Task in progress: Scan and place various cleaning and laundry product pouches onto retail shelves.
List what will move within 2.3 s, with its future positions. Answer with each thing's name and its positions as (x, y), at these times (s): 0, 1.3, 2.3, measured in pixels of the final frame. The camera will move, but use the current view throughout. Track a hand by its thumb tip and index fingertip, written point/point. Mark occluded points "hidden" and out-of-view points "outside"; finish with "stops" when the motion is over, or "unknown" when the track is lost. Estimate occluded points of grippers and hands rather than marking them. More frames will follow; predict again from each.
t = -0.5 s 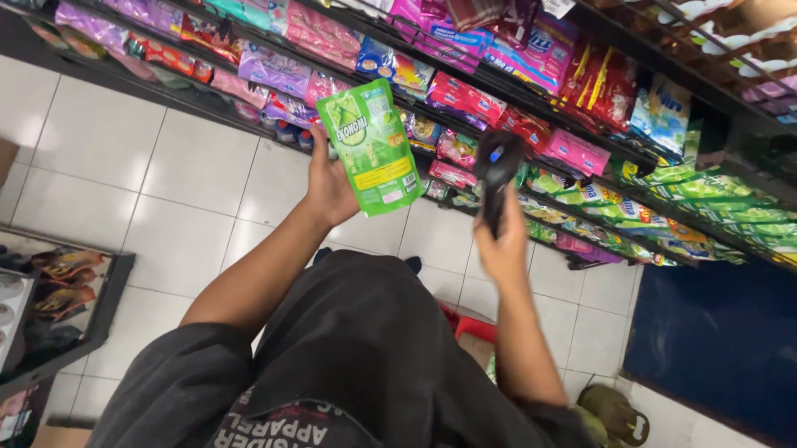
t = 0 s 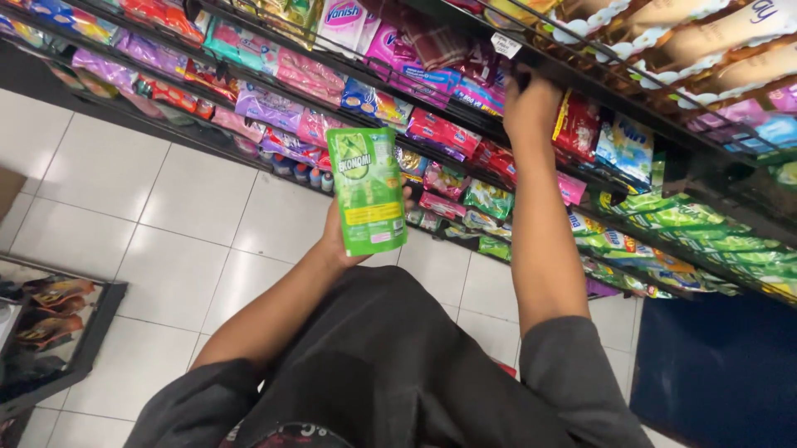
green Ekonomi dish soap pouch: (367, 190) (661, 343) outside
left hand: (359, 175)/(395, 174) (651, 328)/(654, 317) outside
right hand: (510, 82)/(526, 70) (631, 341)/(628, 327) outside

